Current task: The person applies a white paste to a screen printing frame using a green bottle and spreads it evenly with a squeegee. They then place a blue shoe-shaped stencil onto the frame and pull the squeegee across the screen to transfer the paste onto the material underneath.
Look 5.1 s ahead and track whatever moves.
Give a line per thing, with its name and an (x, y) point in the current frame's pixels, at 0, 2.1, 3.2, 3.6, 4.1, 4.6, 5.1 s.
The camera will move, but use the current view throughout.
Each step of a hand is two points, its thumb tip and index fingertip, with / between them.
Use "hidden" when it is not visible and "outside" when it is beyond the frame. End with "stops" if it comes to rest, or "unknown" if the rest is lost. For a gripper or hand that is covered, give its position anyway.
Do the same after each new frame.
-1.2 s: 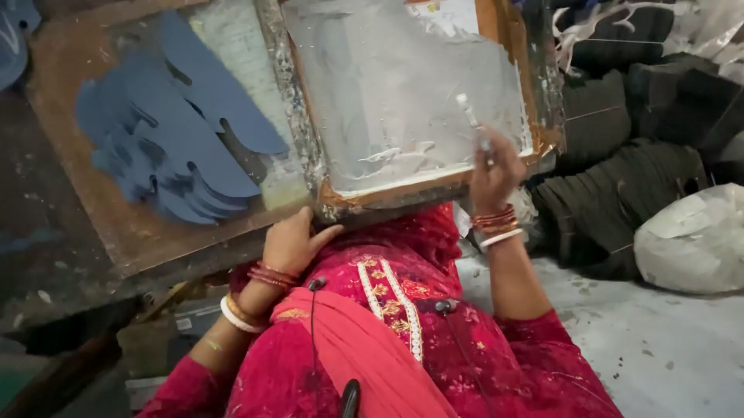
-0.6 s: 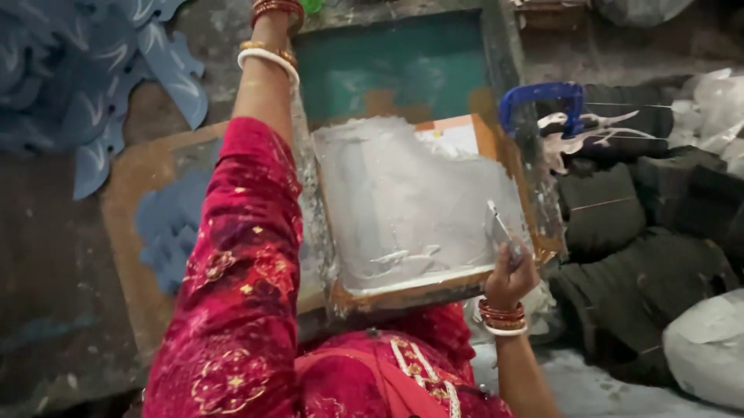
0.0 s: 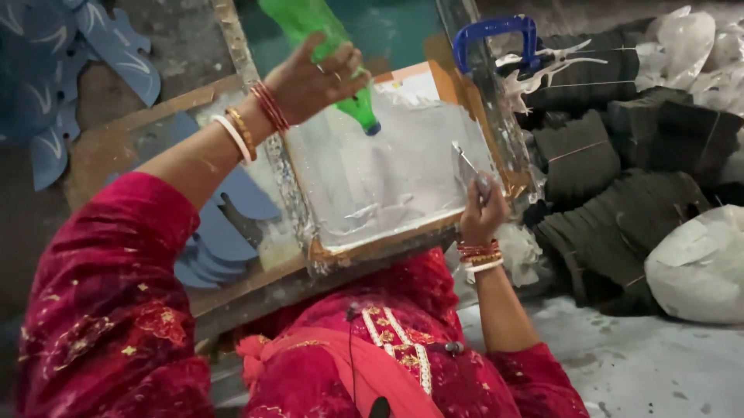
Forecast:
green plastic bottle: (322, 49) outside hidden hidden hidden hidden hidden
small flat squeegee: (471, 172) hidden (322, 96) (363, 208) (420, 213) (450, 153) (446, 193)
wooden screen printing frame: (372, 99) (372, 99) (366, 142) (365, 147) (375, 159) stops
left hand: (336, 77)/(364, 65) (322, 154)/(318, 154) (358, 289)/(345, 290) (357, 290)/(343, 288) (351, 289)/(336, 291) stops
right hand: (475, 181)/(479, 175) (417, 129)/(419, 122) (332, 100)/(325, 86) (375, 213)/(360, 206) (446, 211)/(428, 226) (466, 143)/(453, 157) (470, 199)/(447, 198)

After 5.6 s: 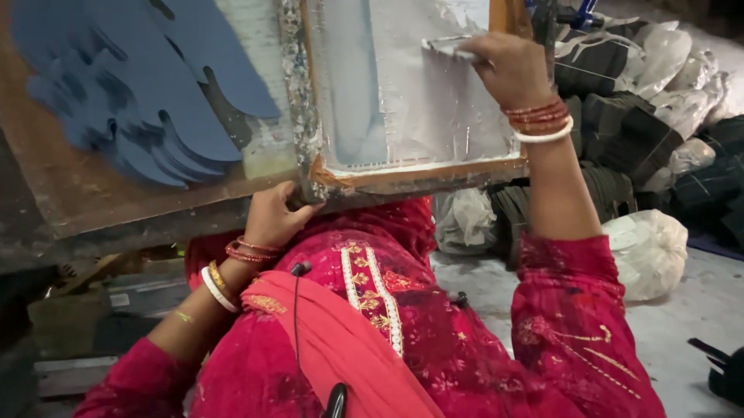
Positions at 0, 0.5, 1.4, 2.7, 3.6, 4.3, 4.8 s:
small flat squeegee: (451, 49) (503, 125) (449, 121) (453, 157) (511, 113) (431, 159) outside
wooden screen printing frame: (416, 46) (415, 49) (418, 56) (415, 51) (416, 44) (414, 42) (419, 26)
right hand: (474, 65)/(465, 54) (501, 133)/(511, 122) (459, 120)/(447, 108) (473, 166)/(458, 158) (504, 120)/(516, 121) (452, 173)/(438, 154) outside

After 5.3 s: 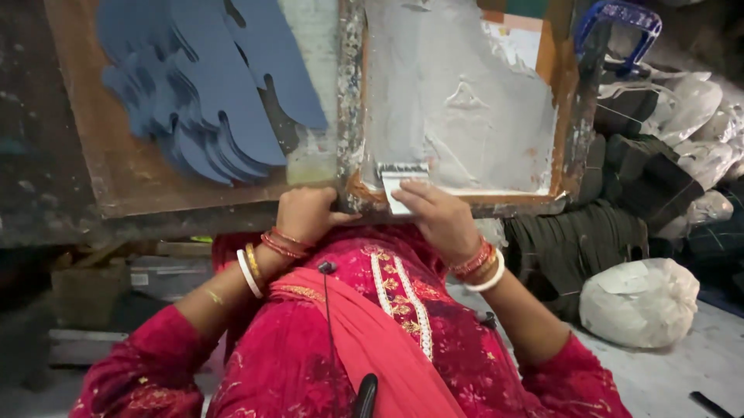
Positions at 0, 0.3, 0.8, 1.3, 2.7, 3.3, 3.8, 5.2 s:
small flat squeegee: (403, 188) (430, 181) (667, 214) hidden (462, 193) (389, 42) (439, 190) hidden
wooden screen printing frame: (471, 70) (477, 66) (614, 98) (653, 113) (498, 68) (469, 63) (467, 69) (644, 107)
blue shoe-shaped piece: (282, 60) (282, 60) (282, 60) (260, 58) (382, 79) hidden hidden hidden
left hand: (360, 218)/(327, 211) (369, 225)/(352, 212) (343, 66)/(342, 62) outside (378, 216)/(381, 206) (350, 221)/(327, 215) (360, 241)/(350, 226) (337, 179)/(347, 148)
right hand: (420, 200)/(400, 188) (439, 204)/(436, 187) (630, 248)/(655, 246) (664, 270)/(710, 256) (475, 205)/(480, 191) (405, 67)/(389, 48) (445, 211)/(441, 197) (646, 267)/(689, 277)

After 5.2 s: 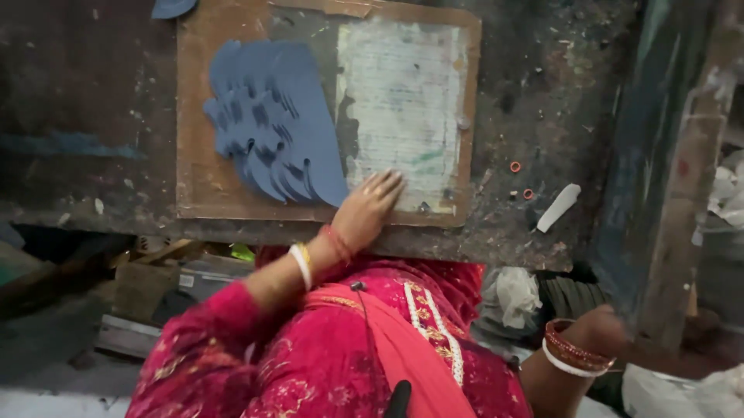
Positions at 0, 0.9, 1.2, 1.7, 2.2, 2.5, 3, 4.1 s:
small flat squeegee: hidden hidden hidden hidden (450, 203) (445, 74) (443, 215) (676, 277)
wooden screen printing frame: (680, 163) (678, 179) (686, 178) (682, 196) (521, 111) (512, 113) (511, 114) (638, 155)
blue shoe-shaped piece: (312, 122) (326, 122) (418, 77) (440, 122) hidden hidden hidden hidden
left hand: (385, 203)/(397, 177) (360, 203)/(360, 192) (416, 164)/(434, 149) (423, 207)/(441, 190) (403, 244)/(393, 232) (393, 244)/(365, 236) (393, 245)/(365, 236) (276, 10)/(276, 12)
right hand: (687, 316)/(732, 330) (674, 312)/(726, 344) (686, 289)/outside (697, 322)/outside (463, 218)/(464, 199) (455, 90)/(453, 75) (457, 230)/(441, 215) (667, 304)/(678, 308)

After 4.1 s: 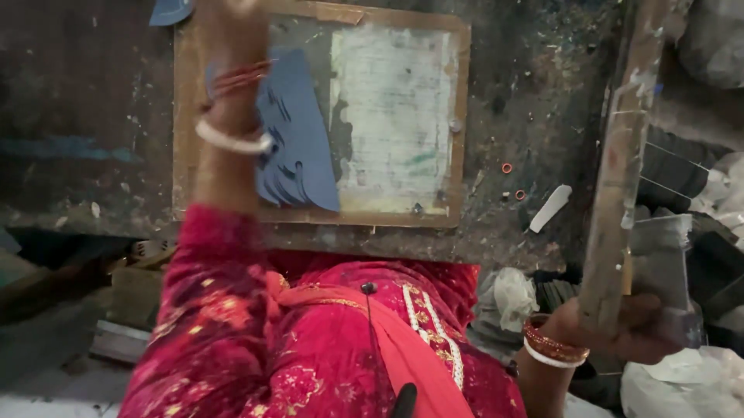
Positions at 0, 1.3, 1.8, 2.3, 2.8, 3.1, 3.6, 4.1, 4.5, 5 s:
small flat squeegee: (660, 273) (677, 283) (669, 272) (522, 186) (437, 191) (448, 86) (430, 208) (595, 246) (656, 257) (680, 262)
wooden screen printing frame: (622, 151) (635, 168) (626, 173) (500, 119) (493, 118) (501, 122) (501, 117) (554, 145) (607, 160) (631, 153)
blue shoe-shaped piece: (307, 128) (425, 68) (430, 115) hidden hidden hidden hidden (429, 133) (401, 79) hidden
blue shoe-shaped piece: hidden (335, 78) (335, 78) (335, 78) (335, 78) (335, 78) (335, 78) (335, 78) (335, 78) (414, 67)
left hand: (260, 9)/(260, 11) (426, 151)/(438, 138) (425, 208)/(436, 191) (377, 235)/(361, 228) (376, 238)/(360, 236) (384, 242)/(357, 236) (383, 242)/(359, 236) (410, 199)/(421, 185) (377, 73)/(375, 65) (425, 143)/(431, 134)
right hand: (651, 300)/(663, 305) (658, 314)/(679, 325) (631, 298)/(670, 301) (527, 200)/(532, 195) (448, 200)/(456, 183) (446, 95)/(449, 86) (438, 215)/(425, 204) (569, 264)/(584, 256) (652, 285)/(664, 284) (675, 289)/(683, 288)

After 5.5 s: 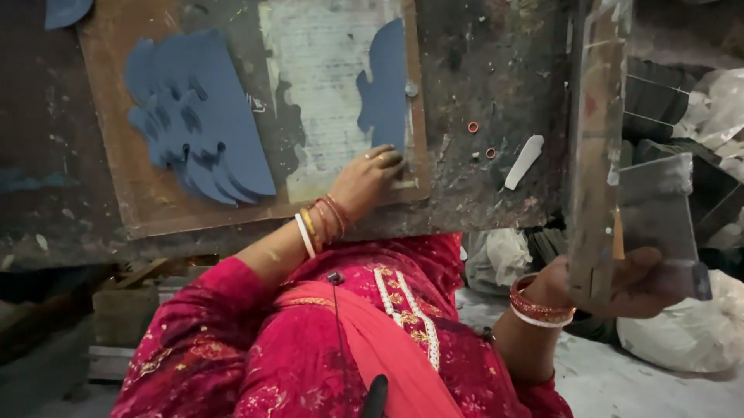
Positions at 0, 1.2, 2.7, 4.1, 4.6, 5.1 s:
small flat squeegee: (659, 223) (392, 164) hidden (693, 229) (439, 173) (400, 94)
wooden screen printing frame: (599, 128) (459, 66) (631, 107) (630, 136) (458, 80) (458, 73)
blue shoe-shaped piece: (236, 114) (236, 114) (263, 116) (382, 93) hidden hidden
left hand: (390, 180)/(401, 164) (354, 229)/(330, 223) (329, 198)/(327, 175) (380, 187)/(397, 166) (350, 212)/(355, 198) (357, 223)/(327, 219)
right hand: (612, 246)/(653, 256) (406, 174)/(387, 162) (642, 270)/(691, 270) (640, 243)/(696, 294) (465, 198)/(461, 185) (400, 99)/(407, 95)

